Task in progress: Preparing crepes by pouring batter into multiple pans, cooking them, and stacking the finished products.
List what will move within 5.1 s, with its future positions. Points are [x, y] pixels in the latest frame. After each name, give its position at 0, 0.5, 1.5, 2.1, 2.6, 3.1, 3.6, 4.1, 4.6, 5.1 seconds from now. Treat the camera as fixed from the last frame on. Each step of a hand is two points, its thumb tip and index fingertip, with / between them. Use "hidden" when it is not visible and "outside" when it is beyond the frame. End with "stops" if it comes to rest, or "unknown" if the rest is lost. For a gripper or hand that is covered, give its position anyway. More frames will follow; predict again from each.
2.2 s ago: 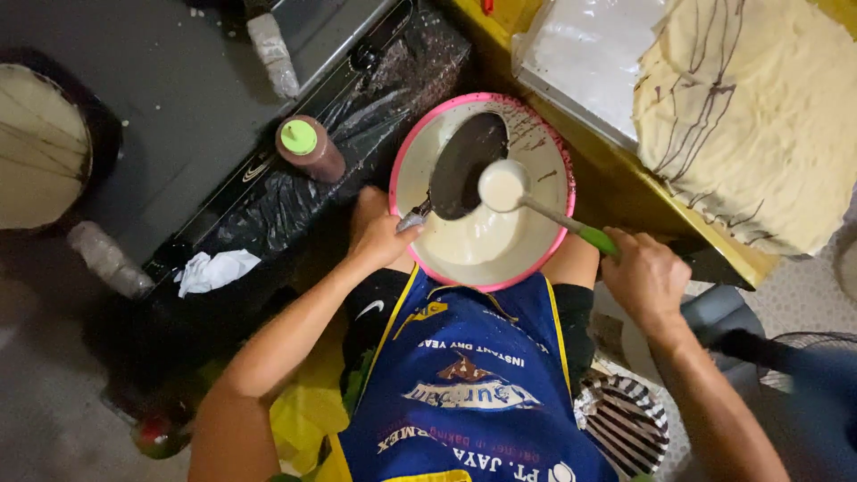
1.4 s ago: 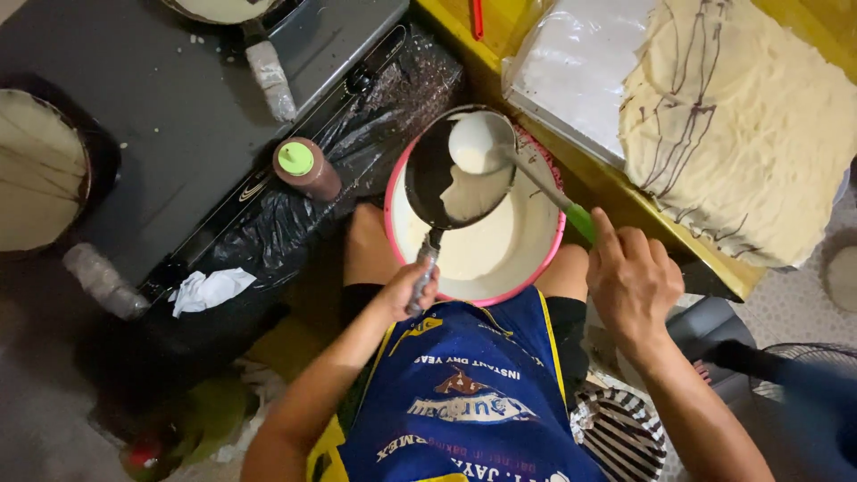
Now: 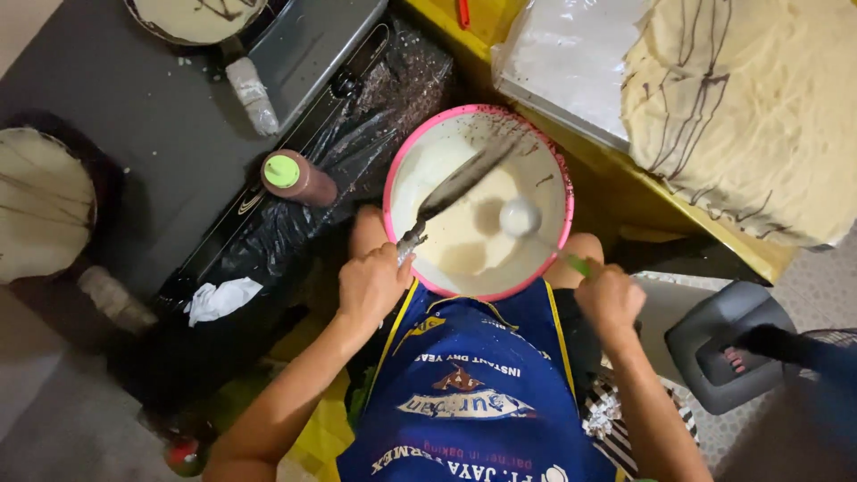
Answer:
small black frying pan with wrapped handle: [469, 177] [478, 208] [437, 191] [25, 208] [33, 210] stops
small black frying pan with wrapped handle: [37, 204] [37, 204] outside [206, 30] [638, 89] [725, 17] [434, 20] [115, 231] [392, 216] [502, 225]
ladle with green handle: [549, 244] [527, 262] [538, 276] stops
chocolate squeeze bottle with green cap: [299, 178] [299, 178] [299, 178] [299, 178] [299, 178] [299, 178] [299, 178] [276, 175] [504, 208] [548, 277]
crepe with chocolate stripes: [36, 204] [36, 204] outside [222, 27] [635, 89] [664, 68] [688, 50] stops
left hand: [415, 258]/[392, 264] [410, 269]/[403, 272] [362, 265]/[353, 270] [104, 285]/[137, 292] [84, 321]/[79, 348] [235, 294]/[199, 313] [440, 263]/[407, 212] [250, 348]/[245, 348] [382, 323]/[371, 330] [464, 300]/[447, 310]
right hand: [591, 280]/[588, 263] [547, 281]/[547, 277] [65, 290]/[83, 301] [358, 197]/[335, 201] [630, 223]/[624, 208] [721, 149]/[753, 111] [483, 193]/[478, 209] [261, 219]/[285, 148] [469, 237]/[517, 198] [534, 293]/[564, 257]

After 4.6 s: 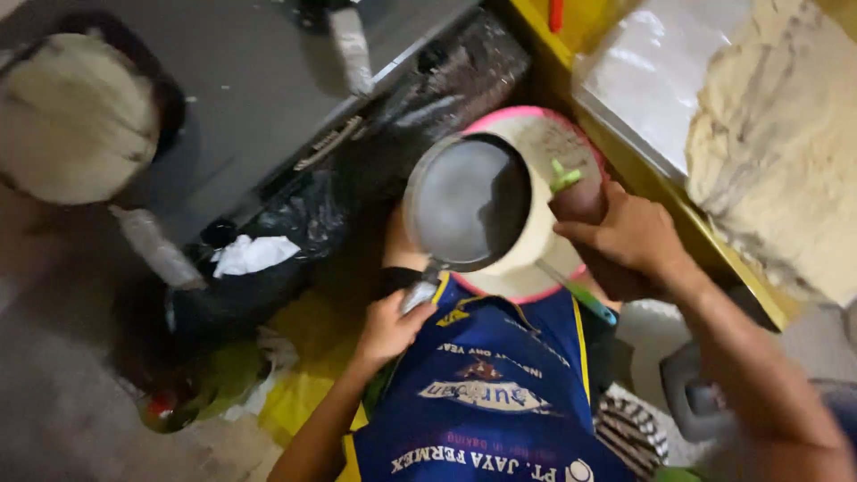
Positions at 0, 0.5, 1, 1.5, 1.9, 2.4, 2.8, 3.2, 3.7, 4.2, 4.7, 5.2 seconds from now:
small black frying pan with wrapped handle: [467, 201] [569, 230] [532, 178] [168, 197] [502, 193] [518, 186] [525, 185] [500, 155] [549, 153] [560, 221] [582, 209] [514, 185]
ladle with green handle: [573, 288] [573, 288] [573, 288] [573, 288] [558, 276] [609, 247] [584, 227] [601, 181] [628, 214] [605, 225] [635, 225] [601, 234]
chocolate squeeze bottle with green cap: [584, 214] [605, 289] [630, 212] [366, 148] stops
left hand: [432, 306]/[417, 311] [514, 297]/[491, 303] [475, 275]/[463, 283] [312, 311]/[303, 319] [449, 292]/[418, 285] [453, 250]/[426, 246] [476, 229]/[458, 239] [461, 218]/[452, 238] [512, 267]/[502, 275] [520, 261]/[495, 270] [512, 286]/[493, 286] [457, 268]/[433, 264]
right hand: [550, 236]/[595, 206] [593, 301]/[623, 272] [598, 214]/[639, 194] [358, 196]/[389, 125] [579, 295]/[583, 292] [661, 292]/[658, 276] [637, 290]/[637, 261] [649, 259]/[653, 226] [700, 311]/[686, 275] [640, 293]/[648, 268] [673, 307]/[688, 277] [626, 290]/[631, 270]

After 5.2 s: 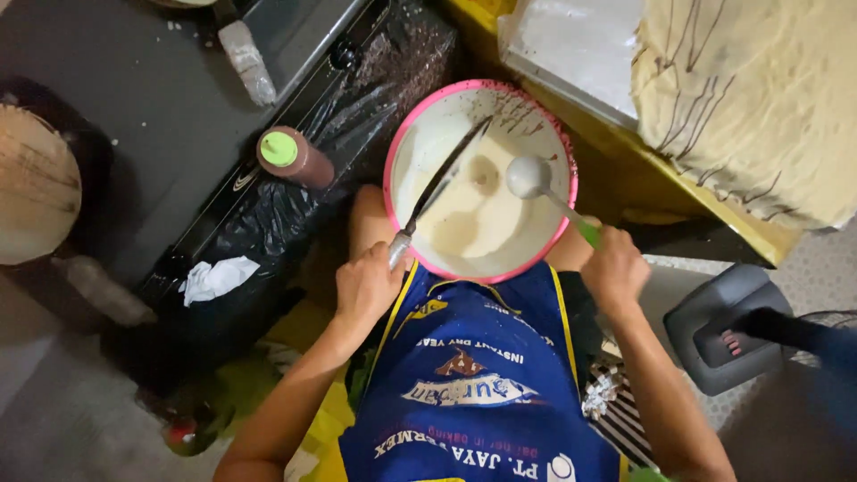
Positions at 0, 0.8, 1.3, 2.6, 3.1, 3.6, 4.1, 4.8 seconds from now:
small black frying pan with wrapped handle: [451, 167] [483, 167] [477, 164] [460, 150] [453, 152] [459, 151] [454, 151] [444, 139]
ladle with green handle: [556, 201] [535, 234] [477, 245] [501, 236] [492, 180] [525, 171] [516, 241] [481, 210]
left hand: [409, 261]/[386, 260] [416, 256]/[394, 249] [413, 257]/[391, 249] [412, 252]/[387, 252] [412, 254]/[386, 249] [415, 255]/[389, 244] [409, 259]/[385, 250] [399, 252]/[373, 244]
right hand: [594, 253]/[596, 232] [545, 259]/[551, 246] [487, 279]/[497, 277] [540, 275]/[531, 257] [525, 228]/[518, 206] [545, 212]/[543, 186] [535, 277]/[539, 267] [496, 246]/[504, 237]

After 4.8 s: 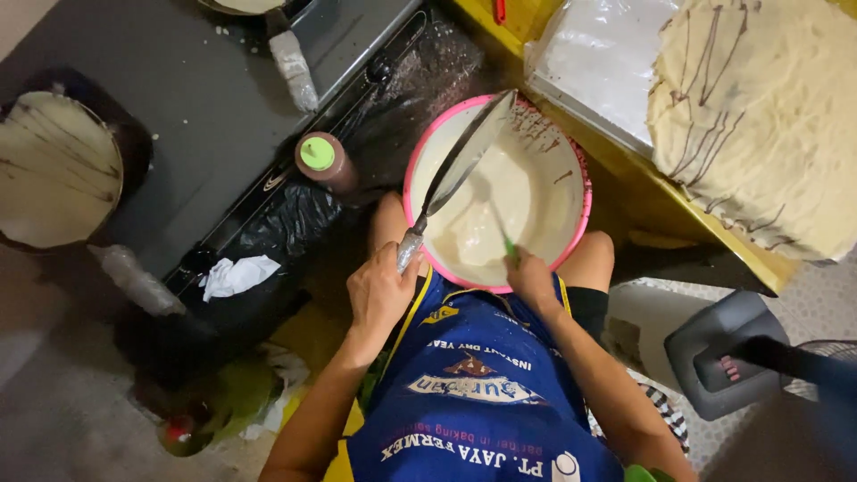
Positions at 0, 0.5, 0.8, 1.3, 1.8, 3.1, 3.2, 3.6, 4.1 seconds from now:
ladle with green handle: [499, 222] [510, 186] [462, 217] [521, 248] [495, 202] [521, 224] [524, 191] [548, 214] [485, 253]
right hand: [507, 259]/[515, 251] [513, 221]/[519, 204] [488, 258]/[481, 233] [554, 284]/[541, 262] [517, 241]/[511, 218] [545, 273]/[537, 242] [545, 240]/[539, 211] [563, 254]/[558, 231] [500, 286]/[505, 270]

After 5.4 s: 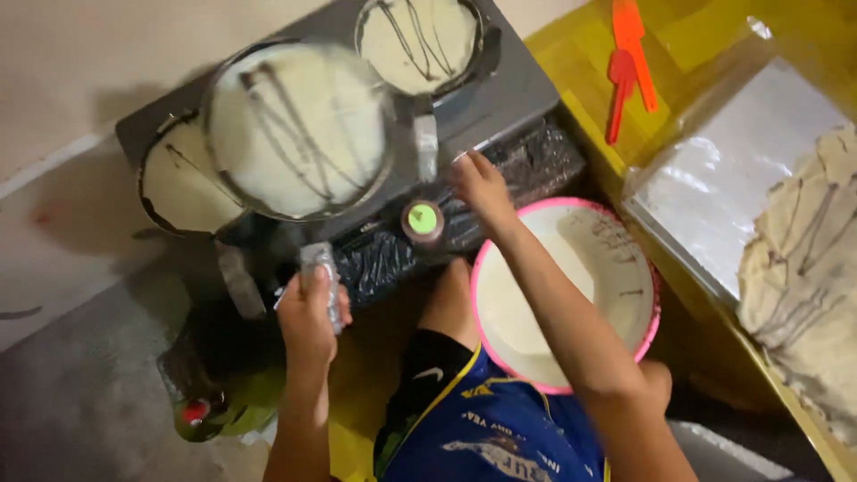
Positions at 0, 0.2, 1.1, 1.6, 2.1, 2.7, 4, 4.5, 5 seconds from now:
small black frying pan with wrapped handle: [297, 130] [271, 104] [432, 40] [421, 59] stops
small black frying pan with wrapped handle: [419, 40] [417, 32] [797, 262] outside [504, 126] [334, 210] [451, 202] [380, 202] [542, 272]
ladle with green handle: hidden hidden [597, 388] [597, 388] [597, 388] [597, 388] [597, 388] [600, 364] [603, 341]
chocolate squeeze bottle with green cap: [424, 224] [424, 224] [424, 224] [424, 224] [424, 224] [488, 213] [576, 249] [488, 229] [419, 213]
crepe with chocolate stripes: [418, 40] [417, 31] [778, 260] [802, 248] [824, 237] stops
left hand: [324, 271]/[338, 284] [322, 210]/[325, 226] [395, 110]/[409, 135] [439, 217]/[411, 206] [555, 318]/[541, 293] [368, 344]/[361, 351] [442, 331]/[434, 342] [406, 363]/[399, 358] [487, 333]/[459, 335]
right hand: [454, 158]/[457, 162] [419, 116]/[422, 125] [726, 381]/[725, 376] [856, 370]/outside [539, 289]/[513, 293] [470, 214]/[482, 199] [543, 253]/[584, 216] [505, 301]/[516, 281] [640, 380]/[644, 374]

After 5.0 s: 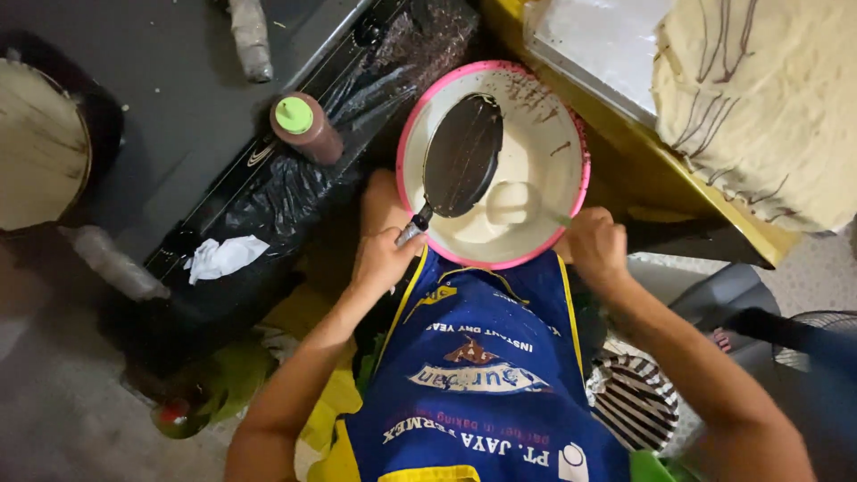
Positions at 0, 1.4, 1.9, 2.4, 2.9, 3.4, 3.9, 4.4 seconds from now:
small black frying pan with wrapped handle: [34, 145] [34, 145] [34, 145] [34, 145] [34, 145] [34, 145] [34, 145] [0, 144]
small black frying pan with wrapped handle: [463, 155] [474, 119] [518, 156] [526, 153] [549, 156] [500, 156] [471, 155] [432, 127]
ladle with green handle: [546, 210] [550, 126] [569, 152] [594, 152] [575, 147] [547, 227] [500, 236] [495, 276]
left hand: [427, 237]/[401, 250] [454, 226]/[456, 236] [480, 197]/[466, 220] [466, 224]/[452, 237] [483, 247]/[476, 259] [424, 237]/[409, 222] [423, 234]/[414, 241] [311, 214]/[318, 224]
right hand: [587, 234]/[590, 228] [629, 205]/[621, 170] [617, 222]/[622, 190] [616, 218]/[630, 194] [612, 208]/[622, 182] [570, 257]/[577, 258] [519, 249]/[513, 245] [42, 249]/[62, 264]

